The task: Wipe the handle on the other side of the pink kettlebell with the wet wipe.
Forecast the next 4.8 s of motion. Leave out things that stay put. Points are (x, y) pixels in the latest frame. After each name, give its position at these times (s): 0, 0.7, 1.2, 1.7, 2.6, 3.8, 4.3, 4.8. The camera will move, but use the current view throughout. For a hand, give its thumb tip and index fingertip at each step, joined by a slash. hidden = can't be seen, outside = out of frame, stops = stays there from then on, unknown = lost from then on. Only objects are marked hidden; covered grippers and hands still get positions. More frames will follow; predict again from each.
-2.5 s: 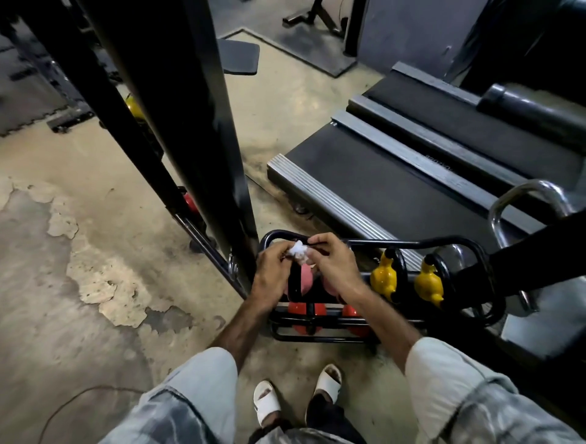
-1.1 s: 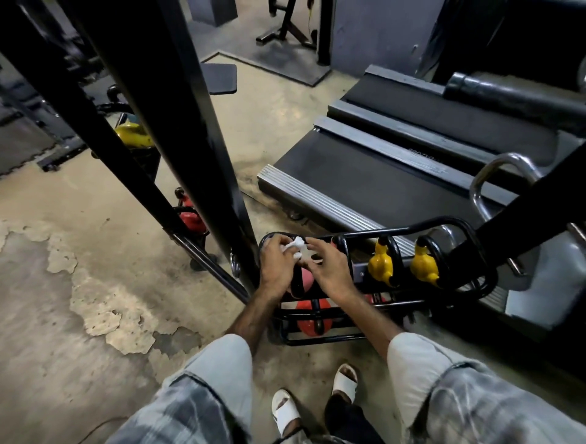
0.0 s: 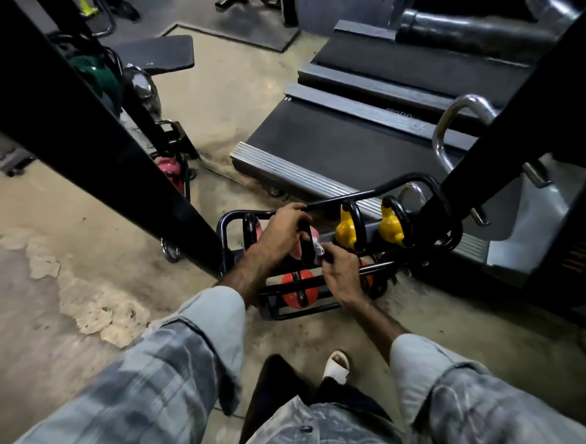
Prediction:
white wet wipe: (317, 245) (309, 241) (309, 252) (309, 261) (302, 251) (306, 234) (308, 218) (306, 203)
left hand: (298, 233)/(303, 221) (297, 236)/(306, 217) (304, 236)/(308, 214) (301, 231)/(307, 212) (293, 256)/(296, 246) (309, 242)/(303, 227) (310, 225)/(308, 216) (308, 209)/(305, 205)
right hand: (319, 251)/(314, 251) (312, 246)/(312, 244) (308, 262)/(310, 255) (309, 268)/(308, 264) (315, 254)/(313, 232) (302, 257)/(310, 227) (303, 256)/(306, 240) (301, 254)/(307, 242)

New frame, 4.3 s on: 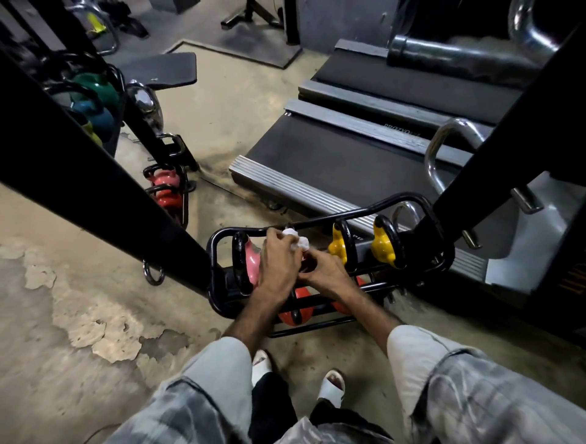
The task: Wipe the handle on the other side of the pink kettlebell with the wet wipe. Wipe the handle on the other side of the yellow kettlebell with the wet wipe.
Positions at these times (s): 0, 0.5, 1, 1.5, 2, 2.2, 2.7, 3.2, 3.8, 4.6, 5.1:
white wet wipe: (297, 239) (295, 223) (299, 227) (294, 223) (289, 221) (289, 224) (288, 223) (282, 224) (293, 235) (367, 250) (358, 261)
left hand: (299, 246)/(297, 237) (297, 229)/(295, 225) (292, 224)/(292, 227) (293, 243)/(287, 223) (295, 242)/(280, 229) (294, 243)/(275, 227) (283, 227)/(287, 215) (282, 224)/(282, 227) (287, 239)/(286, 235) (332, 248)/(342, 242) (350, 246)/(351, 236)
right hand: (292, 277)/(295, 261) (289, 275)/(296, 262) (303, 228)/(301, 222) (292, 222)/(292, 221) (301, 221)/(288, 218) (299, 221)/(287, 221) (298, 229)/(296, 210) (291, 246)/(293, 225) (291, 244)/(294, 225) (370, 254)/(370, 245) (361, 264)/(360, 265)

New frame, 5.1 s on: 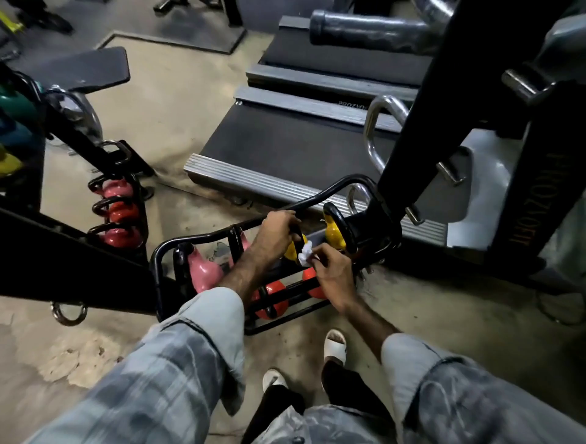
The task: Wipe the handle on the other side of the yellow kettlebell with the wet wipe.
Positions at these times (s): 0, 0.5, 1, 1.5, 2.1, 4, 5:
white wet wipe: (307, 254) (308, 260) (303, 264) (309, 248) (307, 252) (296, 235) (276, 216)
left hand: (297, 240)/(297, 229) (294, 237)/(299, 221) (292, 232)/(297, 223) (297, 237)/(297, 224) (291, 233)/(298, 224) (290, 227)/(297, 220) (304, 236)/(289, 226)
right hand: (311, 257)/(309, 258) (311, 265)/(311, 262) (308, 271)/(308, 264) (318, 254)/(314, 248) (313, 254)/(312, 247) (297, 237)/(302, 232) (282, 209)/(278, 210)

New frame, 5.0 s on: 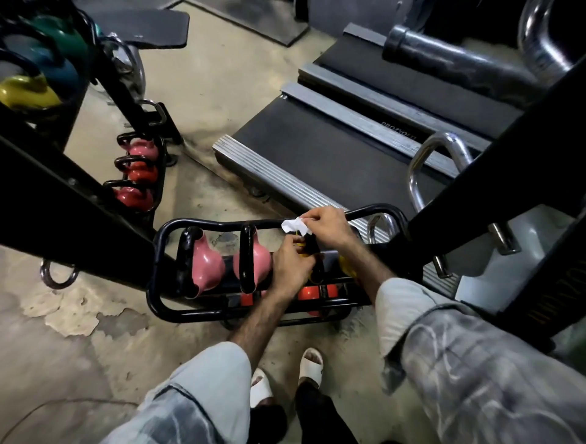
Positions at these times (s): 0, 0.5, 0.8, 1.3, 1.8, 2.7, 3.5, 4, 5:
white wet wipe: (296, 226) (292, 224) (301, 234) (304, 239) (316, 227) (312, 222) (295, 231) (297, 231) (349, 256)
left hand: (320, 256)/(306, 241) (321, 256)/(307, 244) (326, 259)/(310, 245) (320, 253)/(308, 241) (322, 254)/(307, 243) (312, 246)/(303, 240) (298, 235)/(296, 229) (298, 239)/(300, 227) (348, 254)/(349, 251)
right hand: (304, 221)/(299, 221) (305, 220)/(299, 224) (308, 226)/(302, 228) (309, 236)/(306, 234) (304, 225)/(305, 241) (316, 222)/(316, 221) (309, 248)/(308, 230) (312, 249)/(307, 229) (351, 262)/(353, 248)

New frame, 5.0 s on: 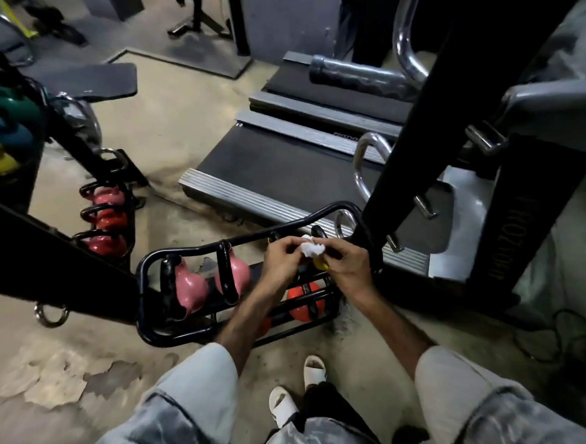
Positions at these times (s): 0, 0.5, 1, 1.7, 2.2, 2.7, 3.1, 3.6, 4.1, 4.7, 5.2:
white wet wipe: (312, 248) (341, 257) (333, 264) (335, 269) (335, 266) (328, 266) (340, 258) (340, 266) (341, 267) (322, 237) (322, 245)
left hand: (311, 247)/(312, 243) (330, 253)/(330, 238) (332, 249)/(330, 232) (332, 249)/(329, 231) (330, 251)/(328, 232) (330, 251)/(326, 231) (328, 252)/(328, 233) (327, 253)/(327, 232) (327, 253)/(325, 230) (338, 260)/(324, 250) (340, 261)/(331, 258)
right hand: (315, 253)/(314, 241) (345, 263)/(340, 257) (334, 264)/(337, 255) (340, 271)/(341, 261) (341, 268)/(340, 262) (329, 262)/(336, 255) (333, 253)/(333, 262) (343, 261)/(336, 264) (343, 261)/(337, 258) (330, 235)/(326, 237) (331, 248)/(326, 251)

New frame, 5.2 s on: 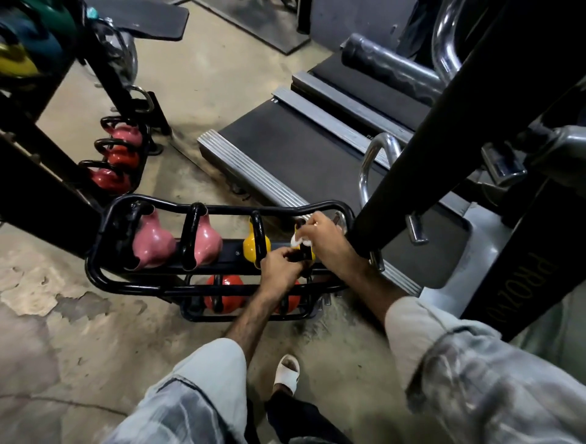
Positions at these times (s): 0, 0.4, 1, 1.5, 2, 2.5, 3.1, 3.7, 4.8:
white wet wipe: (299, 240) (298, 224) (315, 244) (307, 230) (300, 238) (299, 241) (300, 216) (297, 219) (299, 224)
left hand: (313, 262)/(304, 256) (313, 259)/(302, 251) (316, 257)/(303, 246) (311, 256)/(301, 246) (309, 247)/(302, 262) (305, 247)/(299, 257) (310, 255)/(306, 233) (303, 248)/(313, 226) (308, 254)/(313, 235)
right hand: (307, 246)/(301, 248) (306, 227)/(300, 226) (310, 252)/(300, 245) (313, 232)/(309, 229) (299, 229)/(294, 236) (291, 234)/(294, 235) (310, 217)/(304, 213) (305, 220)/(301, 216) (298, 221)/(298, 220)

